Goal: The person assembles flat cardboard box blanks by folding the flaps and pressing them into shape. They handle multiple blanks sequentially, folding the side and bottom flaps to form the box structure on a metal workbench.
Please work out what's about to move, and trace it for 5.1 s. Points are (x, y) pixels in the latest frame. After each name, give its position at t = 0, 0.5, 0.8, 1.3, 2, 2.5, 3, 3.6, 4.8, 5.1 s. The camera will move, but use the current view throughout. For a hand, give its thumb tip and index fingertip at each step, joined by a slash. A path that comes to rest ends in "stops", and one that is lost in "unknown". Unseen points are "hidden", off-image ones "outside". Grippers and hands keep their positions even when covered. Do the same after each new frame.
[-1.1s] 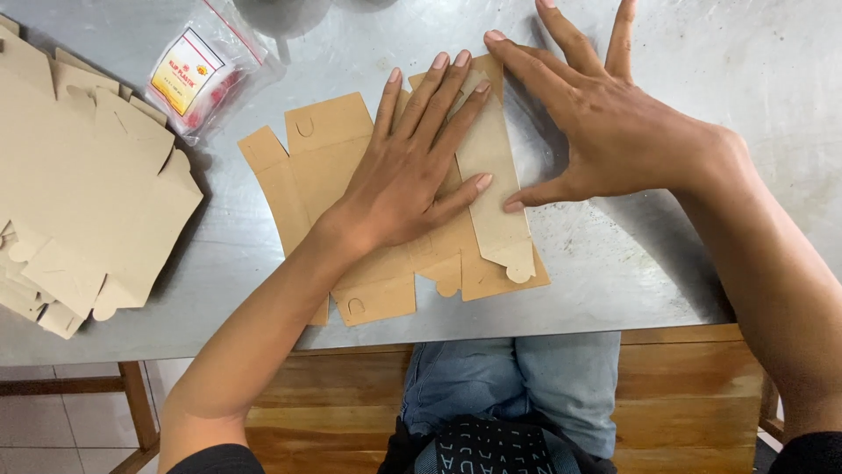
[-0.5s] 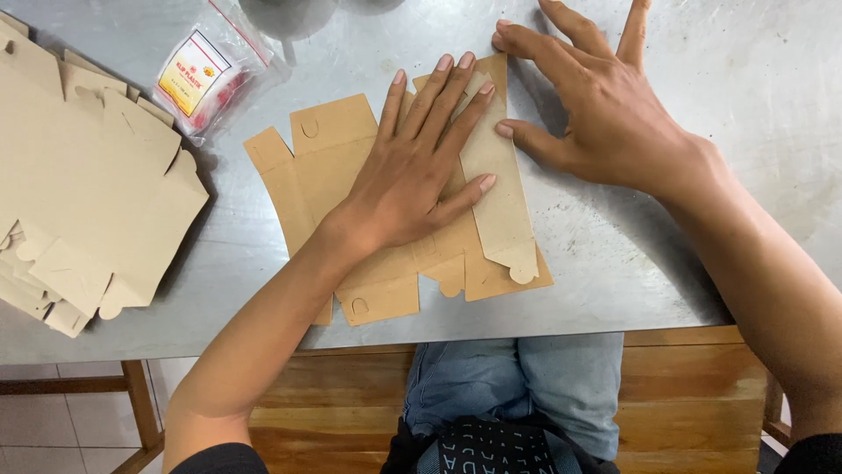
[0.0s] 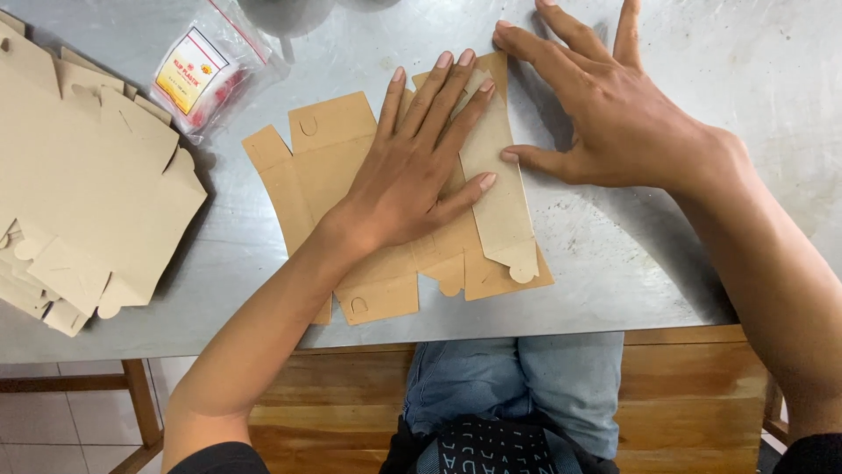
right hand: (505, 157)/(502, 31) (510, 220)/(490, 47) (517, 245)/(485, 56) (511, 202)/(496, 38) (504, 135)/(502, 33) (508, 140)/(499, 35) (517, 177)/(492, 45) (517, 245)/(481, 62) (504, 121)/(504, 41) (507, 148)/(502, 36)

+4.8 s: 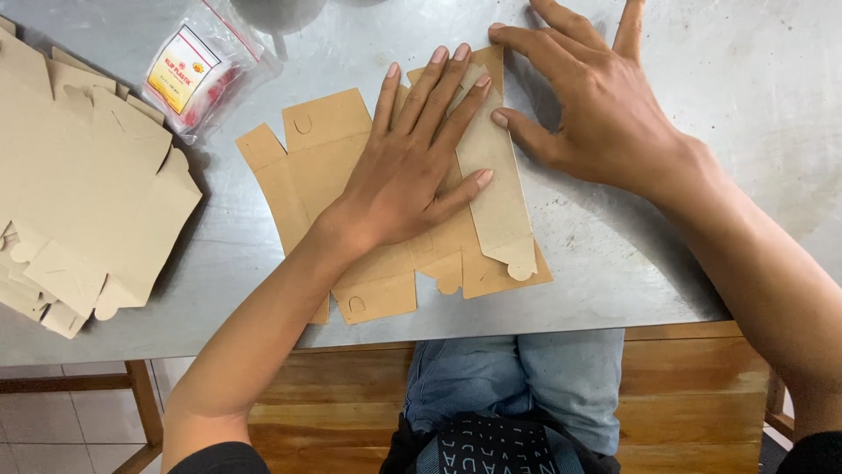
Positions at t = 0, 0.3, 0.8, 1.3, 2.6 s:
right hand: (500, 117)/(499, 34) (503, 144)/(497, 29) (511, 196)/(486, 47) (513, 247)/(481, 56) (499, 126)/(496, 35)

